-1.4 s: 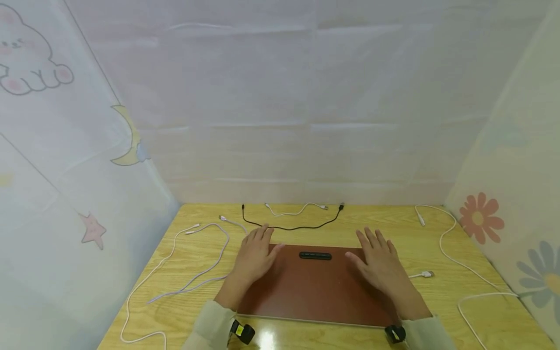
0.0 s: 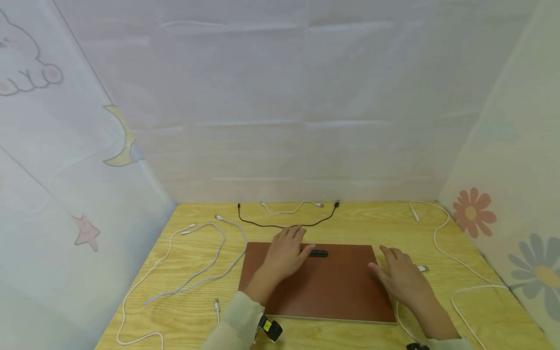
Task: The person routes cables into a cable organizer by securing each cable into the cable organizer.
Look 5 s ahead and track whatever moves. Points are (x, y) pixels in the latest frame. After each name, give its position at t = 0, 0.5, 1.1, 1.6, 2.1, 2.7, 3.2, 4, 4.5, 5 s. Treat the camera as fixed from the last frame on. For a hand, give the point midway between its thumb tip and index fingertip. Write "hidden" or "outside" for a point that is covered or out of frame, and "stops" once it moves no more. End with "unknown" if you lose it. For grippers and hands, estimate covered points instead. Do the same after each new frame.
long white USB cable: (452, 297) (452, 297) (452, 297) (469, 284) (466, 280) (430, 341) (429, 340) (406, 332) (392, 333) (390, 339)
right hand: (382, 256) (400, 264) (419, 271) (429, 272) (426, 273) (427, 269) (408, 246) (387, 232) (374, 231) (364, 228)

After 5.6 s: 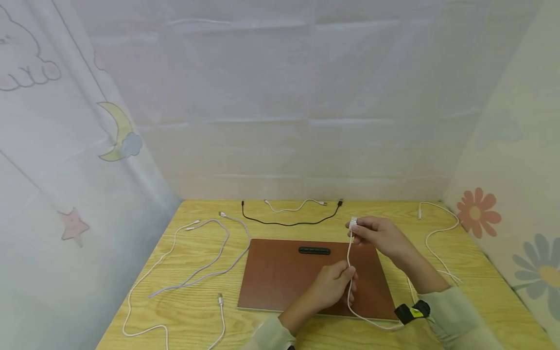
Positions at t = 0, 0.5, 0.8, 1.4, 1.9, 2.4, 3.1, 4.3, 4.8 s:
long white USB cable: (390, 328) (386, 333) (385, 335) (383, 341) (381, 343) (379, 343) (375, 338) (371, 330) (369, 328)
left hand: (363, 275) (358, 279) (356, 283) (354, 289) (354, 295) (349, 295) (341, 290) (334, 284) (331, 285)
right hand: (356, 229) (350, 232) (352, 237) (349, 242) (346, 244) (341, 247) (337, 247) (330, 247) (329, 246)

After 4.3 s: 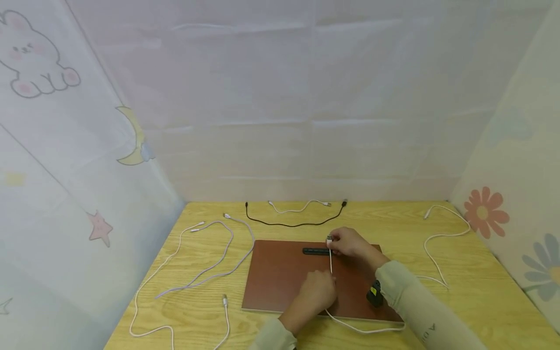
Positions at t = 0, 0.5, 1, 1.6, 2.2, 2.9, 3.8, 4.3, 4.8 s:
left hand: (338, 284) (335, 285) (335, 286) (336, 285) (339, 284) (339, 284) (317, 250) (308, 234) (307, 227)

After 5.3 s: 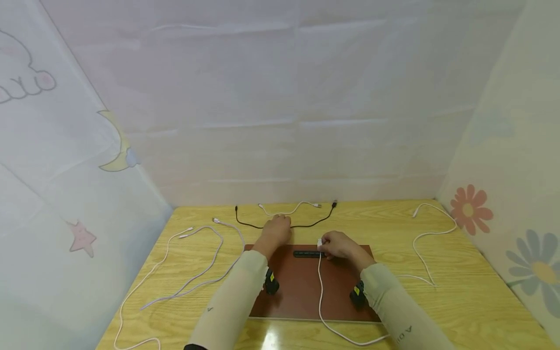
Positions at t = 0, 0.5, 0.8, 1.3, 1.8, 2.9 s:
short black USB cable: (292, 227) (292, 227) (292, 227) (294, 224) (293, 217) (291, 201)
left hand: (295, 226) (296, 227) (296, 230) (294, 229) (295, 222) (300, 209)

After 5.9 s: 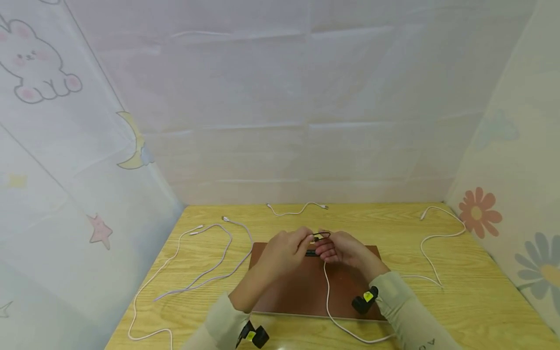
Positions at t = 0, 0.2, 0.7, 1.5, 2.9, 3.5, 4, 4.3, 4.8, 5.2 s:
short black USB cable: (315, 235) (313, 254) (315, 293) (321, 295) stops
left hand: (318, 242) (321, 261) (315, 300) (322, 313) (326, 319) stops

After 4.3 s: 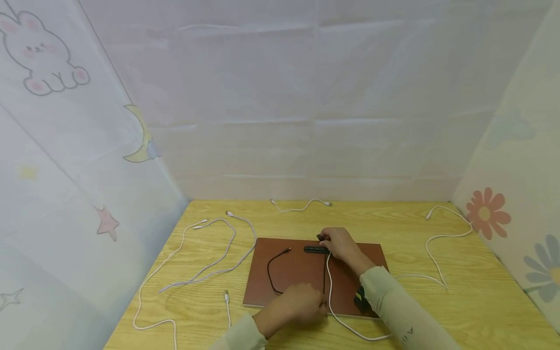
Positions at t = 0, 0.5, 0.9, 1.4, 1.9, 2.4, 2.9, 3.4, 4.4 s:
short black USB cable: (324, 292) (324, 291) (324, 291) (324, 292) (325, 293) (325, 294) (327, 297) (329, 300) (331, 313)
left hand: (331, 314) (332, 313) (331, 314) (329, 313) (329, 314) (327, 313) (328, 314) (330, 316) (329, 329)

